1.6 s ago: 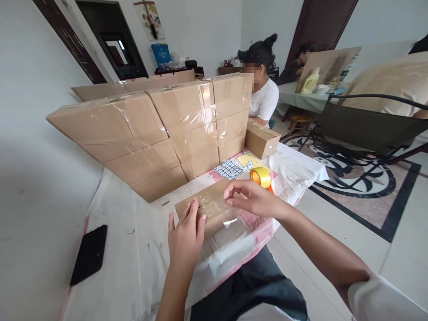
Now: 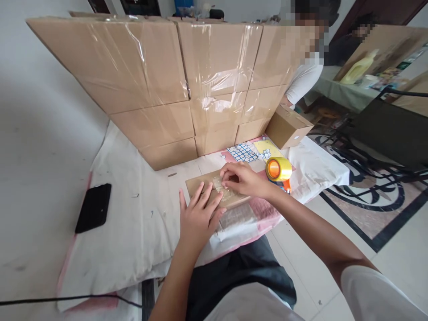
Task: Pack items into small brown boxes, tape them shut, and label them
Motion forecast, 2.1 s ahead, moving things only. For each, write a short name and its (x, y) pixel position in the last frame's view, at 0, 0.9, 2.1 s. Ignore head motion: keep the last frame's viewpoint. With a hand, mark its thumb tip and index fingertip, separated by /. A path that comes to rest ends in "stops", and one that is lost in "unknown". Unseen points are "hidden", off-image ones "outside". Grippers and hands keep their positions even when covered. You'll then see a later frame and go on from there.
small brown cardboard box: (215, 191) (243, 177) (251, 181)
left hand: (221, 207)/(223, 193) (229, 205)/(234, 189) (224, 206)/(234, 189)
right hand: (223, 184)/(223, 181) (273, 155)/(269, 152) (274, 154)/(273, 150)

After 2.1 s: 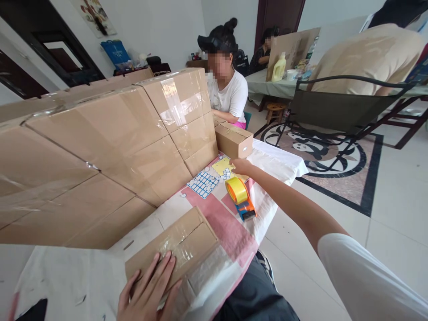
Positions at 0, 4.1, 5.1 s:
right hand: (232, 171)/(230, 167) (234, 168)/(234, 168) (244, 164)/(244, 166)

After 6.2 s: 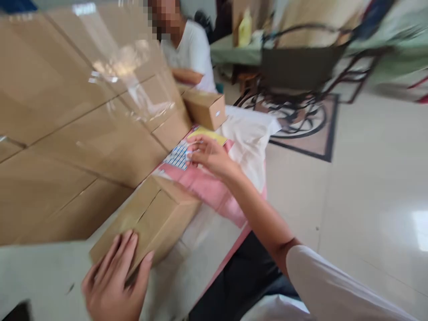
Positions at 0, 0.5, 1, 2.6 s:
small brown cardboard box: (147, 223) (160, 213) (154, 214) (148, 214)
small white label with blue border: (189, 155) (192, 183) (193, 179) (190, 185)
left hand: (146, 255)/(132, 238) (155, 244)/(143, 226) (153, 243)/(134, 227) (150, 241)/(131, 224)
right hand: (185, 157)/(188, 144) (190, 182)/(188, 174) (193, 180)/(190, 171) (188, 182)/(187, 176)

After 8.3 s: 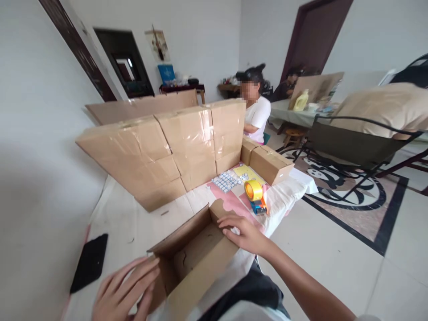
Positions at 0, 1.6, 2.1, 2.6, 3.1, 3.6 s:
small brown cardboard box: (193, 259) hidden hidden (195, 240) (189, 238) (191, 235)

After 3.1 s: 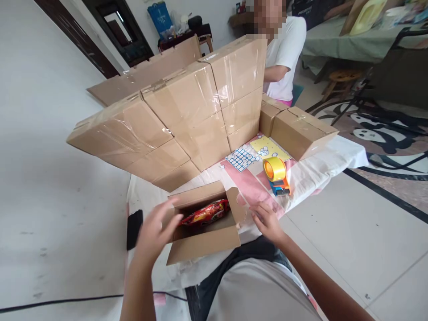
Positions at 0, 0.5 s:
left hand: (177, 221)/(175, 204) (185, 240)/(178, 221)
right hand: (253, 213)/(248, 210) (231, 211)/(220, 210)

